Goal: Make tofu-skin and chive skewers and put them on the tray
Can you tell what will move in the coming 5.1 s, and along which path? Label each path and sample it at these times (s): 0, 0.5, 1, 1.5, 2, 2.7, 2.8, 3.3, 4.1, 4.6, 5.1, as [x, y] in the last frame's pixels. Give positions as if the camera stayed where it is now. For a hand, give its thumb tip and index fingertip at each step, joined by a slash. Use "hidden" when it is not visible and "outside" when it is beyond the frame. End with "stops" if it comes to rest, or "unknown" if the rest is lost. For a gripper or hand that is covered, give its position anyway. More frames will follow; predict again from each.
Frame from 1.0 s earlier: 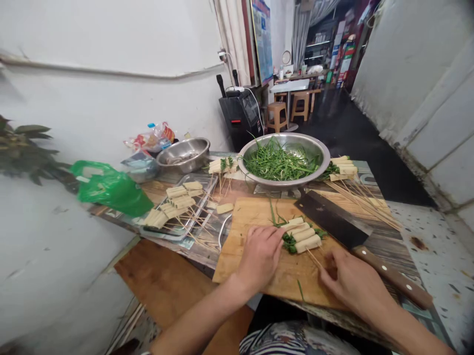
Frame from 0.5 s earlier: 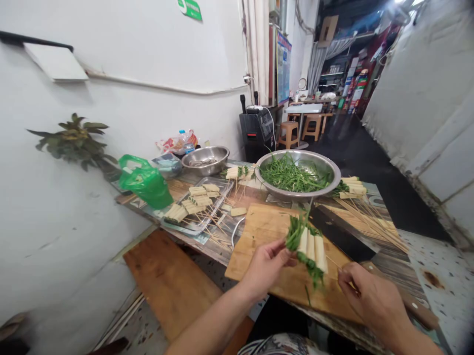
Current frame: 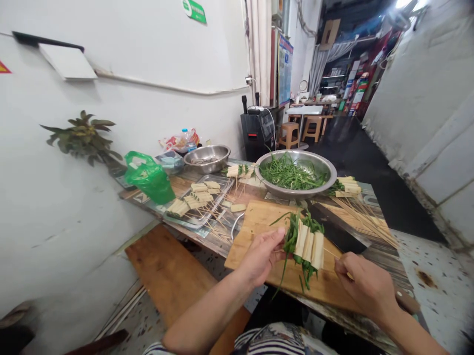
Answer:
double skewer of tofu-skin and chive rolls: [309, 247] [304, 251] [306, 253] [308, 254] [332, 239] [330, 229] [327, 230] [329, 227] stops
narrow tofu-skin sheet: hidden hidden hidden [288, 242] [279, 229] [277, 229] stops
wide tofu-skin sheet: hidden [288, 238] [289, 240] [283, 238] [270, 223] [268, 218] [267, 217] [279, 214] [295, 216] [304, 200] [298, 244]
small bunch of chives: hidden hidden hidden [278, 237] [266, 227] [264, 229] [263, 229] [276, 225] [287, 210] [293, 201] hidden
left hand: [288, 230]/[296, 234] [297, 245]/[292, 241] [296, 243]/[292, 243] [291, 239]/[285, 243] [274, 224]/[273, 225] [272, 216]/[277, 219] [269, 216]/[274, 218] [276, 211]/[283, 215] [301, 215]/[296, 213] [302, 185]/[300, 186] unknown
right hand: [340, 261]/[346, 275] [337, 269]/[344, 278] [336, 269]/[334, 266] [340, 266]/[338, 264] [360, 257]/[360, 249] [350, 245]/[352, 240] [347, 245]/[350, 238] [307, 232]/[307, 228] [297, 220]/[293, 215] [304, 197]/[304, 204] [302, 235]/[304, 246]

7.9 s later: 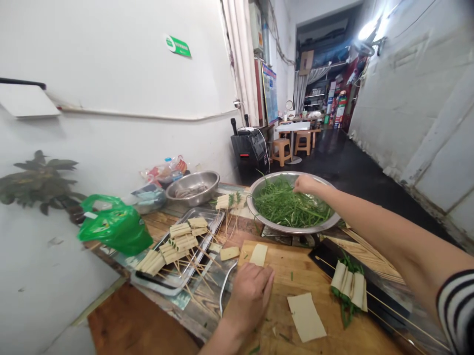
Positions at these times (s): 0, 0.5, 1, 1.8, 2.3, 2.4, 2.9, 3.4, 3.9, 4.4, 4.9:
folded bunch of chives: hidden hidden [296, 178] [310, 165] [318, 169] [312, 168] [308, 184] [311, 216] [315, 257] [306, 284] [300, 336]
left hand: [271, 274]/[274, 276] [270, 238]/[274, 237] [297, 182]/[298, 179] [311, 169]/[315, 165] unknown
right hand: [292, 192]/[295, 192] [303, 180]/[303, 182] [301, 177]/[302, 182] unknown

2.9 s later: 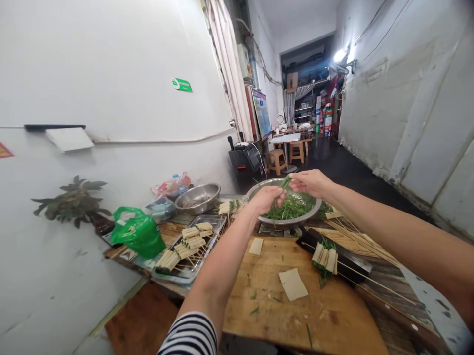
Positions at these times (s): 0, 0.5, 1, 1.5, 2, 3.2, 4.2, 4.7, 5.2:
folded bunch of chives: [286, 183] [288, 205] [291, 232] [284, 248] [284, 288] [295, 289] [294, 288] hidden hidden
left hand: [286, 190]/[286, 195] [289, 223]/[282, 229] [286, 231]/[287, 240] [287, 231]/[290, 238] [288, 287]/[281, 305] [291, 294]/[291, 299] [295, 293]/[290, 301] [294, 294]/[293, 299] [291, 292]/[295, 296]
right hand: [289, 175]/[292, 176] [286, 223]/[289, 221] [297, 228]/[299, 238] [284, 235]/[288, 250] [287, 300]/[285, 285] [304, 291]/[300, 296] [301, 295]/[304, 296] unknown

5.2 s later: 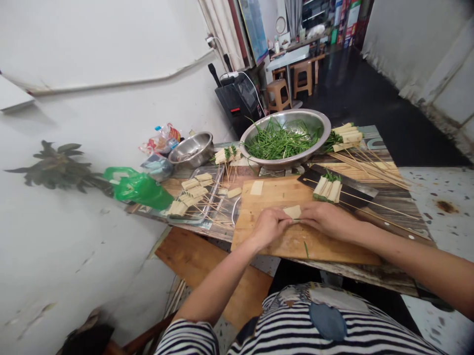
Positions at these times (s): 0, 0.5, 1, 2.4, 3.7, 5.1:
left hand: [292, 221]/[295, 224] [291, 222]/[299, 218] [290, 220]/[297, 224] [288, 219]/[291, 221] [288, 217]/[293, 213] [291, 213]/[292, 212]

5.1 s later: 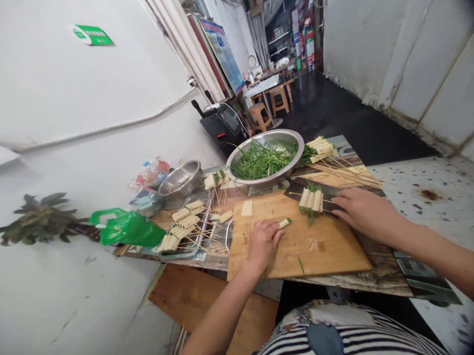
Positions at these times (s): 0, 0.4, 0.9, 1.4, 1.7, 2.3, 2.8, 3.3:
double skewer of tofu-skin and chive rolls: hidden [312, 199] [315, 198] [312, 246] [308, 245] [306, 245] [305, 247] [302, 247]

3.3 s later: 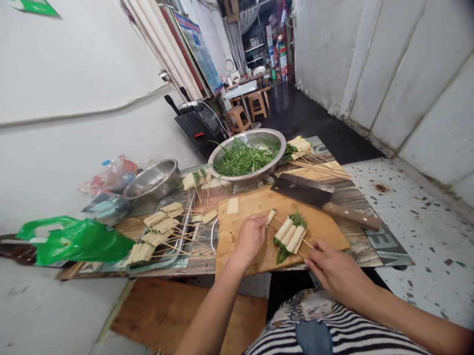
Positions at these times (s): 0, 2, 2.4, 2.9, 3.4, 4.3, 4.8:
double skewer of tofu-skin and chive rolls: [290, 236] [291, 234] [290, 232] [287, 228] [287, 229] [281, 225] [284, 224]
left hand: [265, 224]/[273, 225] [266, 222]/[278, 217] [268, 221]/[277, 221] [269, 220]/[278, 219] [265, 224]/[276, 215] [266, 223]/[275, 220] [282, 230]/[274, 211]
right hand: [308, 258]/[309, 264] [324, 250]/[315, 253] [325, 247]/[314, 252] [317, 241]/[308, 241] [332, 263]/[309, 252] [317, 258]/[299, 247] [329, 251]/[319, 242]

